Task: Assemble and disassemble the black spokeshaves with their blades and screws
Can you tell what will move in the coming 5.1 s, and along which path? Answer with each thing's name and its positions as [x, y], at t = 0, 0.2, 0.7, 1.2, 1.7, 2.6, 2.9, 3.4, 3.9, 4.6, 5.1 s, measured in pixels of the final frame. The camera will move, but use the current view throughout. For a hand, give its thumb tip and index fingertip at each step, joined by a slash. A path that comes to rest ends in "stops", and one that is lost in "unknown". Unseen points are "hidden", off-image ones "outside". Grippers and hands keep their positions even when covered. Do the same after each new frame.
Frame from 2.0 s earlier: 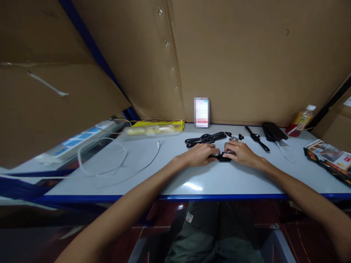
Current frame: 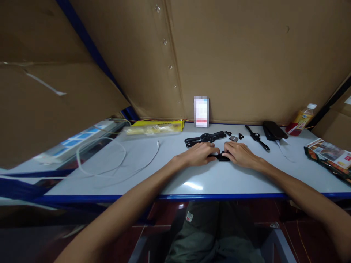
black spokeshave: [223, 156] [223, 156] [222, 156] [222, 157] [223, 157] [227, 158] [227, 157] [227, 157] [223, 156] [240, 139] [249, 141]
square steel blade: [234, 138] [234, 138] [234, 138] [234, 138] [234, 138] [234, 138] [234, 139] [225, 141] stops
left hand: [214, 157]/[218, 155] [214, 157]/[218, 155] [214, 157]/[218, 155] [214, 157]/[218, 156] [216, 157]/[220, 156] [215, 157]/[219, 155] [216, 157]/[220, 154] [212, 156]/[215, 155] [216, 159]/[217, 156] [203, 128]/[204, 127] [202, 137]/[204, 135]
right hand: [224, 153]/[226, 155] [223, 153]/[226, 155] [223, 153]/[226, 155] [224, 153]/[225, 155] [224, 154]/[223, 156] [246, 146]/[242, 137] [241, 144]/[237, 136] [234, 142]/[229, 139] [226, 161]/[221, 153] [233, 139]/[235, 139] [241, 136]/[243, 136]

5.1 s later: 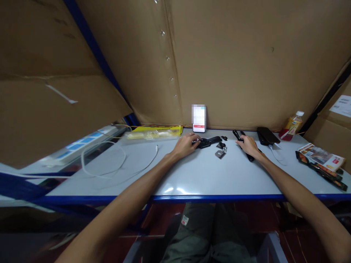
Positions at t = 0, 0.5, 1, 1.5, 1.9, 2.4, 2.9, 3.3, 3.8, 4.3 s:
black spokeshave: [203, 144] [203, 144] [203, 144] [203, 144] [203, 144] [203, 144] [203, 144] [206, 142] [206, 142] [215, 162]
square steel blade: [220, 154] [220, 154] [220, 154] [220, 154] [220, 154] [220, 154] [220, 154] [220, 154] [221, 153] [228, 149]
left hand: [199, 141]/[201, 140] [199, 143]/[202, 142] [199, 143]/[202, 142] [199, 144]/[201, 142] [199, 144]/[201, 142] [203, 147]/[202, 142] [203, 147]/[202, 143] [203, 148]/[203, 143] [209, 146]/[207, 145] [214, 167]/[217, 162]
right hand: [237, 141]/[239, 141] [237, 141]/[239, 141] [237, 141]/[240, 141] [238, 142]/[241, 142] [238, 142]/[241, 141] [239, 142]/[243, 142] [239, 142]/[243, 142] [235, 141]/[236, 141] [220, 155]/[218, 152] [230, 145]/[229, 143]

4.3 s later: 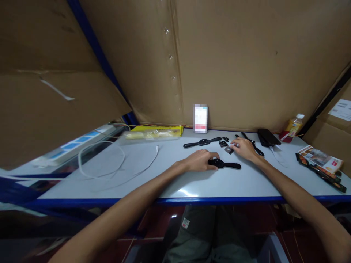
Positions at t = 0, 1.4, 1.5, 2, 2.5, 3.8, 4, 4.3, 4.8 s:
small black cap iron: hidden [230, 149] [226, 153] [220, 159] [219, 160] [221, 156] [219, 158] [218, 160] hidden
left hand: [216, 168]/[219, 163] [212, 167]/[217, 160] [210, 166]/[215, 161] stops
right hand: [231, 146]/[230, 144] [227, 150]/[230, 150] [225, 151]/[229, 151] [222, 157]/[224, 158] [223, 158]/[226, 160] [222, 156]/[222, 154] [221, 157]/[218, 157] [221, 158]/[216, 157] [242, 139]/[240, 141]

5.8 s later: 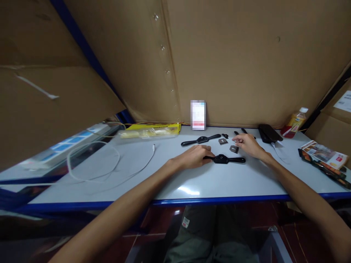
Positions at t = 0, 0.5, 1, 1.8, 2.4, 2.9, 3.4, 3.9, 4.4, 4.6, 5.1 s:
square steel blade: [234, 149] [234, 149] [234, 149] [224, 150] [221, 155] [222, 156] [222, 157] hidden hidden hidden hidden
small silver screw: hidden hidden hidden hidden hidden hidden hidden hidden [238, 142] [238, 144] [224, 155]
right hand: [237, 145]/[231, 143] [238, 144]/[233, 143] [234, 153]/[231, 144] [226, 148]/[225, 147] [226, 153]/[223, 153] [226, 154]/[223, 154] [226, 155]/[223, 155] [235, 138]/[236, 140] [239, 143]/[238, 143] [240, 144]/[237, 145] [223, 153]/[224, 155]

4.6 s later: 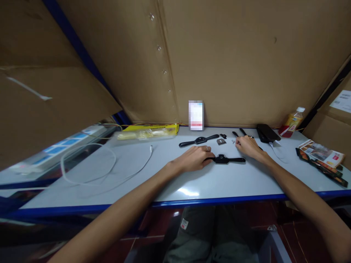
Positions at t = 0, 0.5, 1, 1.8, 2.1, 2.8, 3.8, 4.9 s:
small silver screw: [236, 144] [222, 155] stops
right hand: [238, 144]/[236, 145] [221, 153]/[222, 155] [220, 154]/[221, 156] [222, 153]/[224, 158] [226, 151]/[219, 155] [226, 155]/[218, 160] [221, 149]/[214, 147] [221, 150]/[215, 150]

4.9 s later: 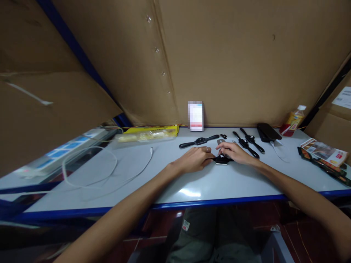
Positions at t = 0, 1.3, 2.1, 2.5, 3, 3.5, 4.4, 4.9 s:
left hand: [210, 159]/[214, 160] [211, 159]/[214, 160] [211, 159]/[214, 160] [209, 160]/[214, 160] [210, 162]/[217, 156] [211, 162]/[217, 157] [217, 164]/[214, 159] [218, 166]/[214, 161]
right hand: [221, 150]/[216, 150] [219, 152]/[222, 160] [221, 151]/[224, 157] [232, 161]/[225, 157] [231, 160]/[219, 157] [231, 159]/[225, 160] [217, 155]/[218, 155] [218, 156]/[219, 158]

